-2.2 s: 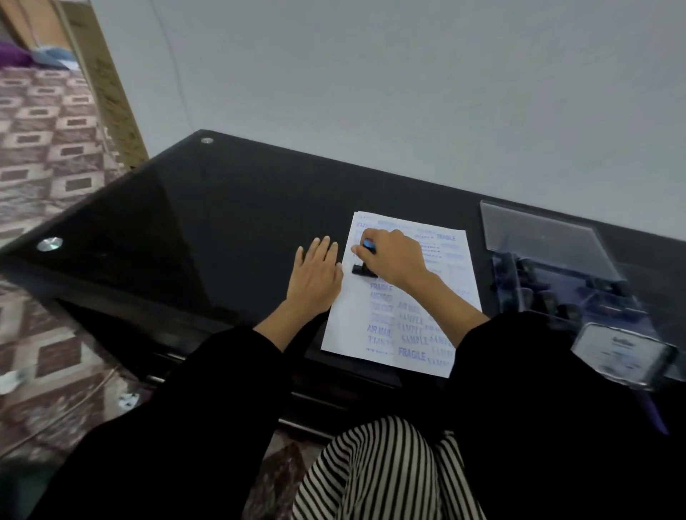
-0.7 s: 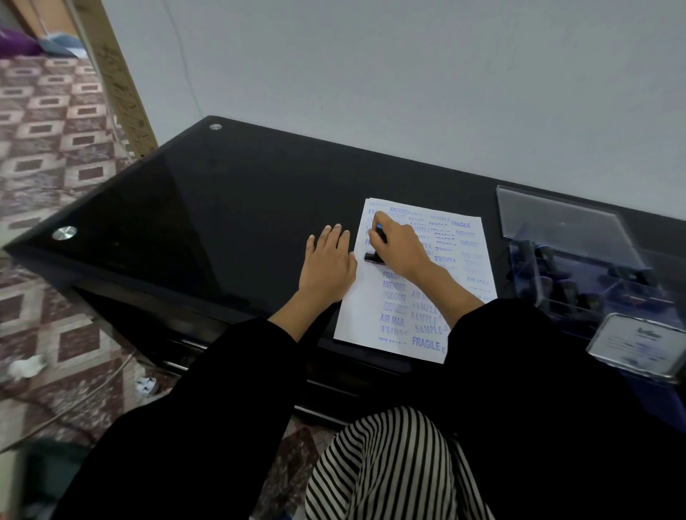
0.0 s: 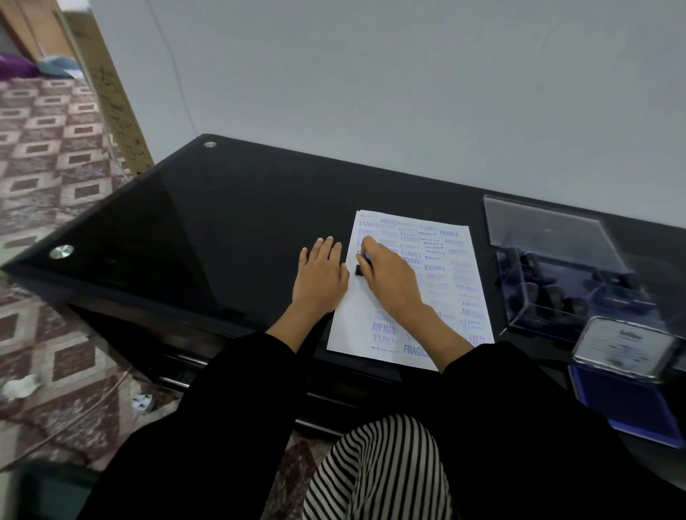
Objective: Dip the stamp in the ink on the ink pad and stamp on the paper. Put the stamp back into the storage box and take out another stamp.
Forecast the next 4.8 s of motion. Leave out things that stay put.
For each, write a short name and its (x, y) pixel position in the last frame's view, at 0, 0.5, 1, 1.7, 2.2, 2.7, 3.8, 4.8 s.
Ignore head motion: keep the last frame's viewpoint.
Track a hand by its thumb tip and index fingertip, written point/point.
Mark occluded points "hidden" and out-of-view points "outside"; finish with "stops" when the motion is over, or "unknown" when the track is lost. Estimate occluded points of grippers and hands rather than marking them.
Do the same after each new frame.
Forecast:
black rubber stamp with blue top: (363, 264) (405, 255) (453, 254) (577, 261) (564, 275) hidden (586, 283) (586, 283)
black rubber stamp with blue top: (530, 265) (530, 265) (530, 265) hidden hidden (541, 260) (678, 383) (640, 390)
left hand: (341, 261)/(335, 237) (340, 260)/(337, 240) (360, 252)/(366, 239) (547, 255)/(547, 230) (543, 263)/(539, 233) (540, 262)/(535, 235) (594, 389)/(586, 349) (602, 426)/(570, 362)
right hand: (361, 252)/(368, 261) (405, 237)/(411, 247) (454, 232)/(457, 244) (569, 241)/(586, 240) (558, 257)/(571, 249) (526, 257)/(551, 265) (647, 376)/(653, 362) (618, 375)/(629, 388)

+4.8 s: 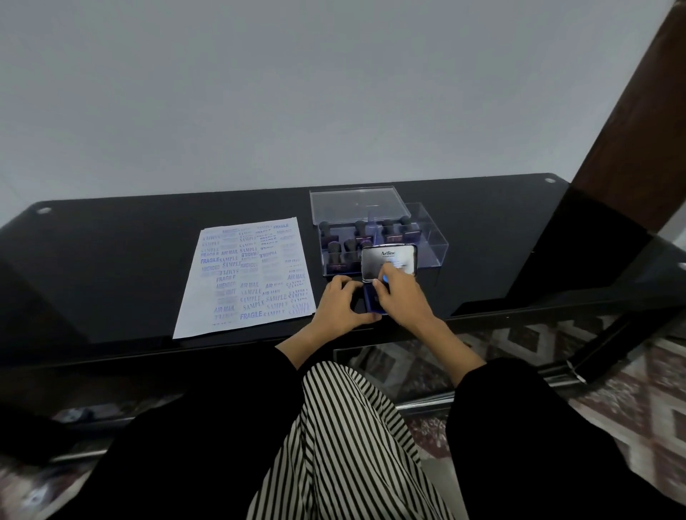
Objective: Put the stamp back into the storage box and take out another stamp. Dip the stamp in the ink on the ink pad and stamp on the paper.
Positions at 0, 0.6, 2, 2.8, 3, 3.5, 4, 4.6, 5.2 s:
black rubber stamp with blue top: (386, 283) (383, 292) (384, 286) (376, 273) (376, 274) (380, 280) (387, 288) (387, 286) (314, 244)
left hand: (381, 316)/(362, 285) (380, 315)/(362, 282) (380, 316)/(362, 283) (381, 315)/(361, 283) (381, 315)/(362, 282) (381, 314)/(361, 282) (379, 313)/(360, 277) (379, 314)/(360, 277) (228, 259)/(234, 251)
right hand: (376, 279)/(384, 284) (376, 283)/(382, 292) (380, 270)/(386, 287) (377, 264)/(381, 276) (377, 266)/(381, 278) (380, 276)/(385, 286) (383, 274)/(386, 289) (380, 275)/(386, 289) (306, 234)/(315, 253)

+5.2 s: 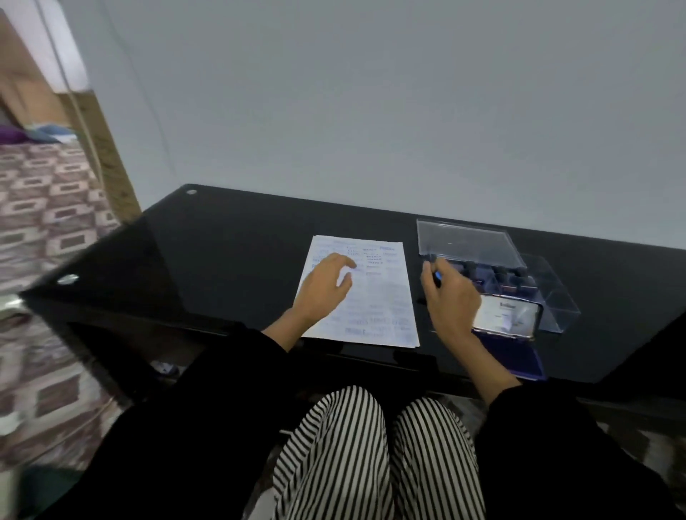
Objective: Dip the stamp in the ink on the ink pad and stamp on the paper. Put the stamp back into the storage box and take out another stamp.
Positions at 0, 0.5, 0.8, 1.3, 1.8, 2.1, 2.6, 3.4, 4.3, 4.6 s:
black rubber stamp with blue top: (436, 279) (325, 262) (315, 269) (310, 275) (310, 276) (309, 276) (311, 273) (309, 275) (356, 270) (388, 285)
left hand: (349, 273)/(354, 266) (289, 266)/(293, 251) (295, 273)/(291, 258) (298, 277)/(292, 259) (298, 277)/(292, 259) (298, 277)/(292, 259) (297, 277)/(291, 260) (299, 276)/(292, 259) (289, 274)/(294, 265) (302, 277)/(313, 266)
right hand: (431, 267)/(436, 288) (318, 239)/(328, 257) (308, 248)/(319, 265) (306, 254)/(315, 271) (311, 266)/(310, 274) (312, 263)/(311, 271) (312, 252)/(313, 263) (307, 268)/(309, 273) (361, 250)/(362, 267) (386, 263)/(390, 278)

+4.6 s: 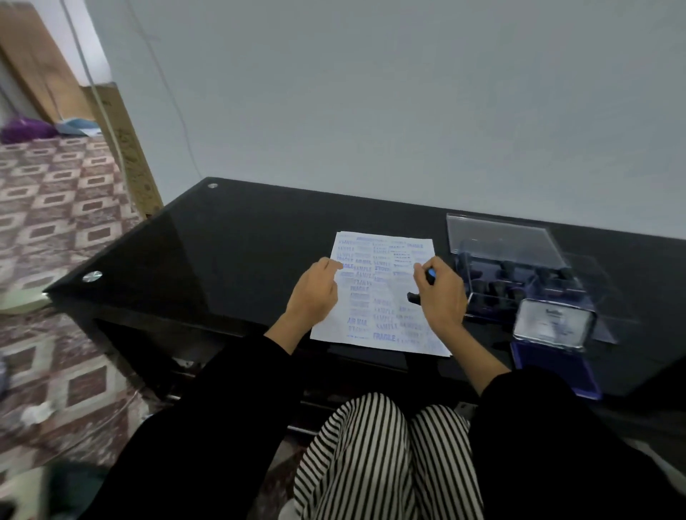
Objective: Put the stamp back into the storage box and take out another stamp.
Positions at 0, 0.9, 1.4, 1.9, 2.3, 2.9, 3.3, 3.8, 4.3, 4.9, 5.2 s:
black rubber stamp with blue top: (422, 288) (554, 349) (555, 350) (553, 354) (551, 373) (556, 373) (548, 350) (556, 370) (555, 367) (550, 357) (548, 346)
left hand: (328, 278)/(339, 265) (522, 361)/(501, 330) (548, 391)/(506, 335) (535, 382)/(511, 330) (533, 378)/(513, 331) (531, 379)/(511, 330) (532, 380)/(511, 330) (532, 379)/(511, 329) (532, 379)/(509, 329) (535, 379)/(510, 329) (487, 313)/(486, 296)
right hand: (420, 264)/(424, 281) (550, 322)/(548, 342) (548, 324)/(549, 347) (551, 331)/(549, 350) (543, 356)/(555, 373) (557, 350)/(554, 368) (536, 341)/(550, 353) (558, 348)/(555, 367) (555, 344)/(555, 363) (543, 347)/(550, 360) (542, 325)/(541, 346)

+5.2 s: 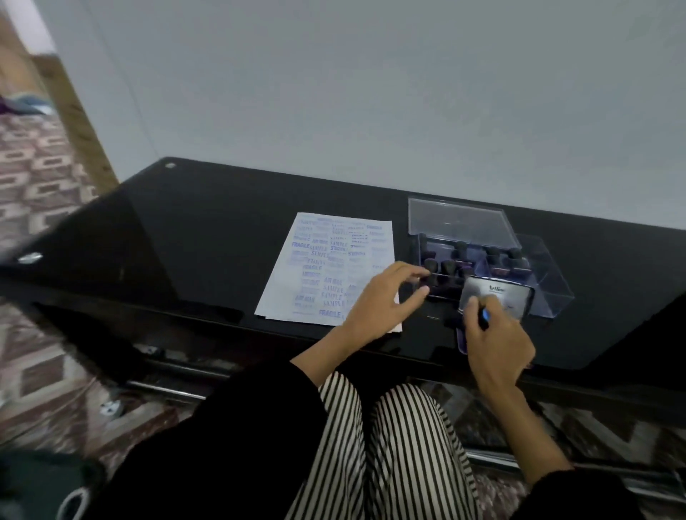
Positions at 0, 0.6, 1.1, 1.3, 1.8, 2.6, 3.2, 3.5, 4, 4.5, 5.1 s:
black rubber stamp with blue top: (482, 318) (301, 255) (291, 256) (289, 256) (287, 259) (294, 256) (284, 260) (330, 236) (440, 212) (448, 236) (441, 248)
left hand: (426, 289)/(427, 272) (259, 256)/(269, 243) (270, 260)/(268, 242) (271, 261)/(268, 242) (272, 262)/(269, 243) (271, 262)/(268, 242) (271, 262)/(268, 243) (270, 261)/(269, 245) (352, 226)/(359, 215) (430, 237)/(421, 216) (426, 236)/(420, 216)
right hand: (477, 299)/(478, 319) (295, 234)/(307, 251) (289, 239)/(298, 251) (291, 241)/(294, 250) (287, 246)/(291, 254) (294, 241)/(293, 247) (285, 260)/(286, 258) (335, 217)/(337, 225) (438, 194)/(447, 198) (441, 221)/(448, 220) (433, 228)/(445, 220)

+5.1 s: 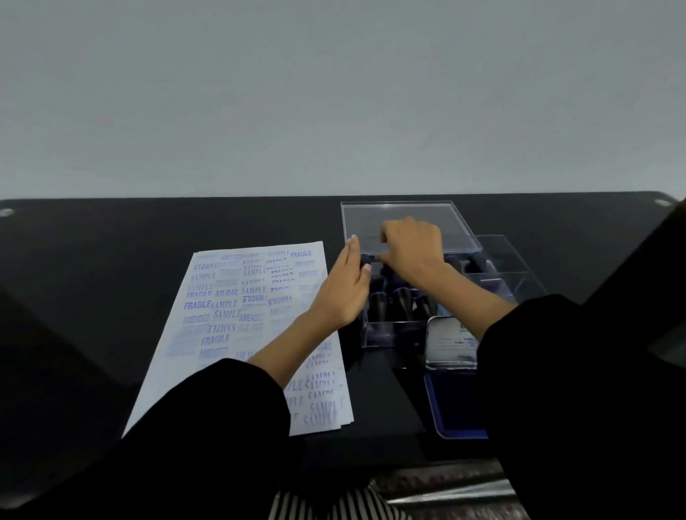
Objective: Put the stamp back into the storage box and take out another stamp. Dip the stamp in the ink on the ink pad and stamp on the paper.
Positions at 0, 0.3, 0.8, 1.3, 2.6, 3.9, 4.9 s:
black rubber stamp with blue top: (368, 266) (369, 265) (404, 230) (530, 344) (466, 400) (453, 366) (471, 413)
left hand: (367, 263)/(356, 234) (367, 260)/(353, 239) (357, 242)/(357, 223) (445, 379)/(426, 353) (448, 432)/(424, 358) stops
right hand: (375, 246)/(389, 233) (370, 258)/(377, 256) (400, 214)/(409, 215) (517, 360)/(517, 333) (456, 383)/(458, 403) (446, 370)/(452, 383) (458, 403)/(466, 413)

